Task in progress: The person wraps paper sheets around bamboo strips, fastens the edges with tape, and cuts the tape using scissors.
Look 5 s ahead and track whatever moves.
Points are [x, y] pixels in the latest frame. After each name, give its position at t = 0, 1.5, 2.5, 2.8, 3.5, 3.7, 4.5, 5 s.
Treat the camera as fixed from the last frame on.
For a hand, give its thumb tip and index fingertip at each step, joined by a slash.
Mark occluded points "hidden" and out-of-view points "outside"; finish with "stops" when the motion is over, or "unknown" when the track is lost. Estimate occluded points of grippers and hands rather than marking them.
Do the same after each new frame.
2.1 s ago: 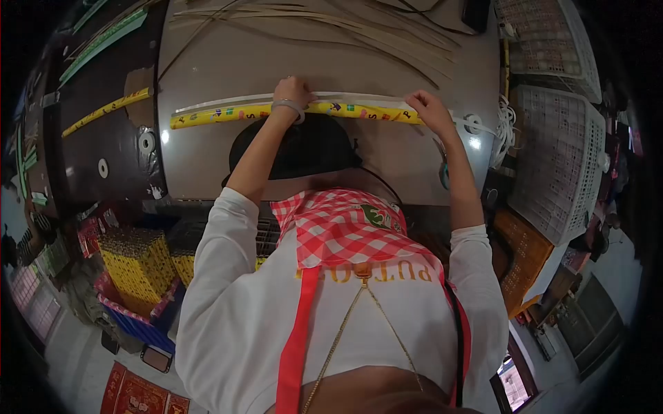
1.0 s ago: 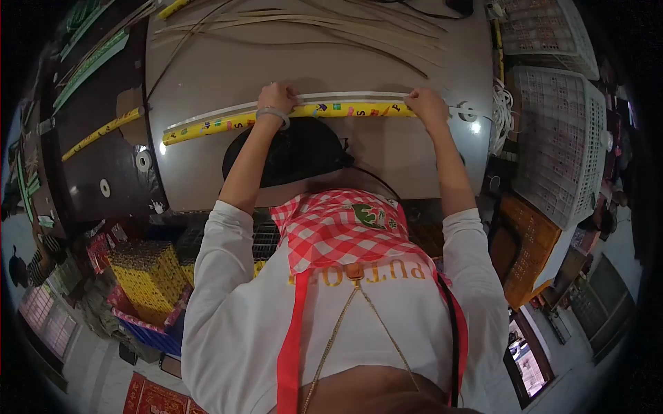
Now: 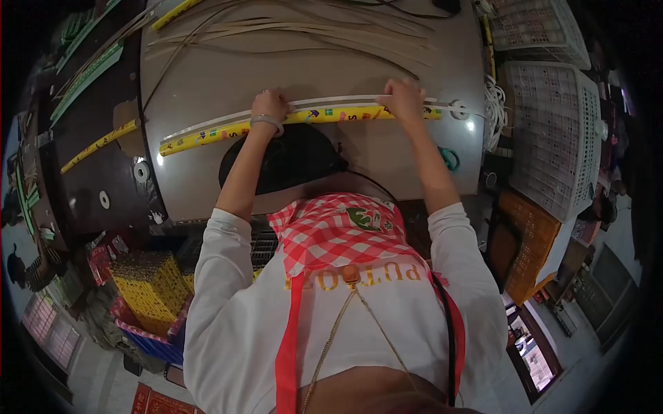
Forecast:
yellow patterned paper-wrapped strip: [302, 114] [330, 113] [326, 113] [321, 110] [282, 113] [266, 112] [270, 113] [258, 113]
left hand: [291, 107]/[285, 102] [392, 101]/[395, 100] [390, 103]/[399, 105] [383, 103]/[393, 102] [198, 136]/[196, 125] [187, 131]/[185, 122] [185, 142]/[186, 122] [195, 139]/[185, 124]
right hand: [381, 101]/[389, 95] [445, 110]/[443, 103] [433, 108]/[428, 101] [454, 107]/[452, 100] [401, 117]/[401, 103] [390, 114]/[393, 99] [387, 117]/[390, 97] [389, 106]/[384, 90]

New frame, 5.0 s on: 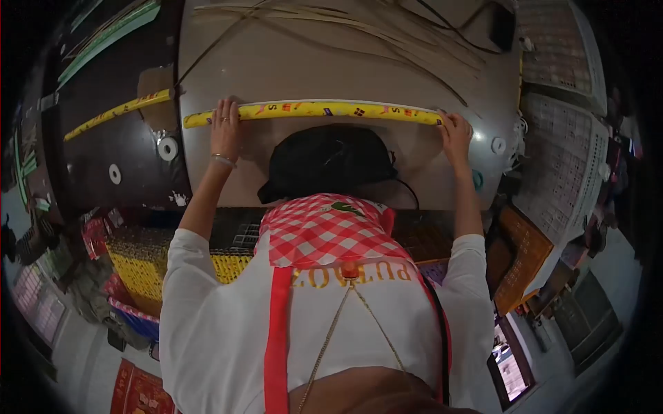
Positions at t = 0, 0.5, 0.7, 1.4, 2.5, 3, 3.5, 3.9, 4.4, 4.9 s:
yellow patterned paper-wrapped strip: [319, 108] [305, 96] [328, 90] [351, 113] [343, 112] [340, 109] [313, 99] [202, 88] [92, 114] [81, 133]
left hand: [240, 121]/[232, 103] [258, 103]/[241, 74] [257, 93]/[240, 60] [271, 105]/[269, 85] [414, 111]/[413, 82] [352, 83]/[332, 55] [176, 173]/[152, 185] [289, 231]/[282, 229] [221, 238]/[223, 236] [153, 239]/[148, 240]
right hand: [439, 126]/[439, 112] [447, 107]/[446, 98] [424, 105]/[423, 90] [358, 123]/[361, 97] [451, 125]/[461, 112] [452, 125]/[461, 111] [439, 123]/[445, 106] [414, 130]/[420, 117] [143, 80]/[149, 62] [148, 106]/[146, 94]

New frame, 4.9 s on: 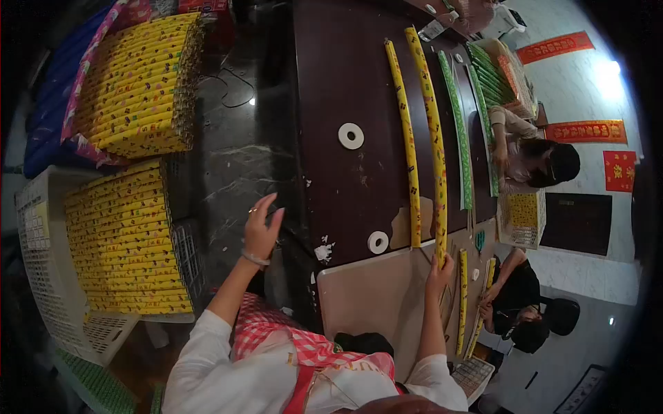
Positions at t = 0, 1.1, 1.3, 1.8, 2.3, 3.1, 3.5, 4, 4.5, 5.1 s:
yellow patterned paper-wrapped strip: [436, 140] [459, 147] [431, 135] [419, 135] [418, 141] [402, 143] [407, 166] [407, 166] [413, 168] [410, 161]
yellow patterned paper-wrapped strip: hidden hidden hidden hidden [116, 189] [178, 261] [291, 273] [416, 324] [392, 318] [380, 338]
left hand: [281, 212]/[273, 195] [285, 94]/[286, 92] [182, 216]/[176, 218] [150, 231]/[142, 233] [146, 178]/[148, 181] [246, 274]/[239, 260] [375, 355]/[376, 341] [403, 403]/[407, 395] [415, 263]/[430, 254] [408, 302]/[417, 302]
right hand: [436, 256]/[444, 253] [441, 275]/[447, 270] [440, 230]/[446, 228] [430, 222]/[436, 216] [422, 225]/[427, 218] [408, 222]/[415, 214] [382, 361]/[405, 350] [419, 381]/[429, 378] [393, 376]/[401, 373] [386, 382]/[393, 379]

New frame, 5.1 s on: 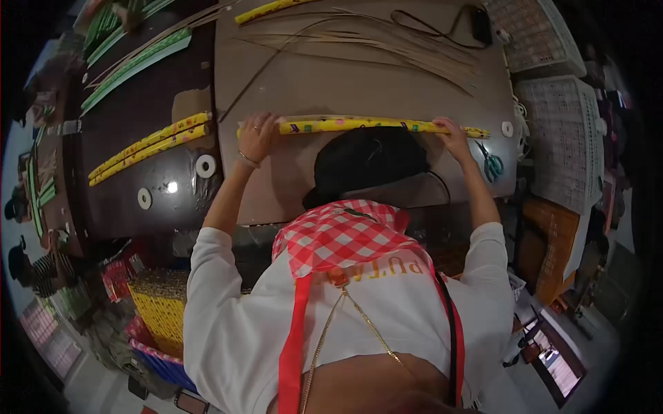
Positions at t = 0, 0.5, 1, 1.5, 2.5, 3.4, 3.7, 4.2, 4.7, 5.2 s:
yellow patterned paper-wrapped strip: [365, 124] [373, 124] [380, 125] [368, 126] [355, 126] [355, 126] [355, 126] [351, 128] stops
white tape roll: [507, 128] [507, 128] [507, 130] [470, 109] [319, 148] [335, 123] [331, 116] [329, 118] stops
left hand: [270, 124]/[268, 112] [299, 133]/[298, 122] [304, 138]/[301, 126] [314, 141]/[316, 127] [312, 166]/[301, 161] [246, 134]/[240, 132] [246, 127]/[244, 128] [246, 131]/[244, 130] [245, 134]/[232, 129] [248, 134]/[234, 133]
right hand: [439, 133]/[437, 121] [434, 142]/[431, 126] [499, 132]/[505, 130] [470, 121]/[474, 115] [326, 164]/[327, 152] [332, 122]/[333, 126] [320, 117]/[328, 119] stops

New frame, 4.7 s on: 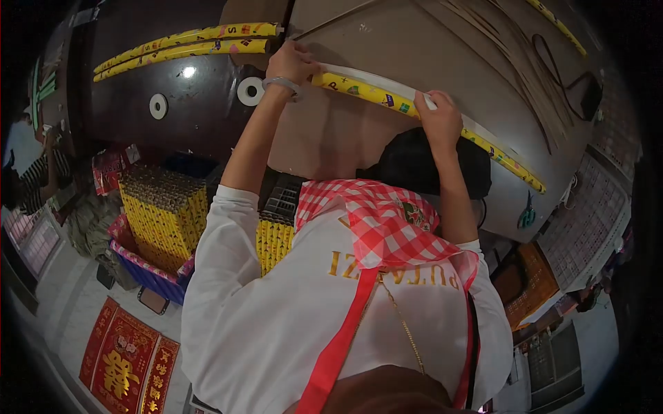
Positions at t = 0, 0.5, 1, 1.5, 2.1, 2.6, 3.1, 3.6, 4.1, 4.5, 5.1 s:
yellow patterned paper-wrapped strip: [437, 119] [439, 119] [439, 119] [441, 122] [439, 122] [438, 121] [448, 123] [458, 126] [461, 133] stops
white tape roll: [428, 101] [426, 101] [434, 104] [483, 133] [473, 125] [471, 123] [471, 121] [480, 129] [540, 175] [536, 173] [534, 170]
left hand: [321, 68]/[303, 54] [322, 68]/[302, 58] [324, 67]/[302, 58] [326, 65]/[302, 58] [323, 66]/[299, 55] [324, 65]/[297, 55] [425, 86]/[424, 82] [447, 105]/[441, 95] [443, 108]/[439, 98] stops
right hand: [420, 95]/[431, 96] [419, 95]/[430, 100] [427, 99]/[439, 104] [474, 127]/[480, 131] [467, 121]/[478, 125] [466, 120]/[477, 121] [465, 118]/[476, 121] [476, 129]/[485, 129] [536, 171]/[535, 170] [533, 170]/[537, 172] [532, 167]/[537, 169]

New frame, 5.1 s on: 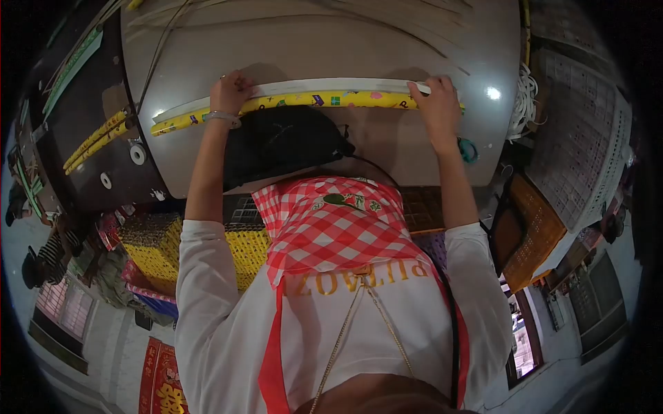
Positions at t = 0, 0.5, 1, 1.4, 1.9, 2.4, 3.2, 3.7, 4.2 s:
yellow patterned paper-wrapped strip: [307, 98] [307, 98] [303, 99] [308, 97] [328, 97] [338, 97] stops
white tape roll: [422, 88] [420, 87] [420, 87] [418, 87] [417, 88] [466, 100] stops
left hand: [253, 89]/[246, 83] [255, 88]/[247, 82] [253, 88]/[246, 84] [302, 78]/[302, 73] [390, 80]/[391, 75] [390, 81]/[391, 73] [385, 87]/[439, 83] [381, 88]/[435, 91] [380, 88]/[431, 92]
right hand: [413, 86]/[429, 85] [412, 86]/[425, 84] [410, 84]/[426, 83] [411, 84]/[427, 82] [413, 87]/[426, 85] [458, 96]/[466, 102] [467, 101]/[476, 105] [466, 100]/[476, 101] [466, 98]/[478, 99]

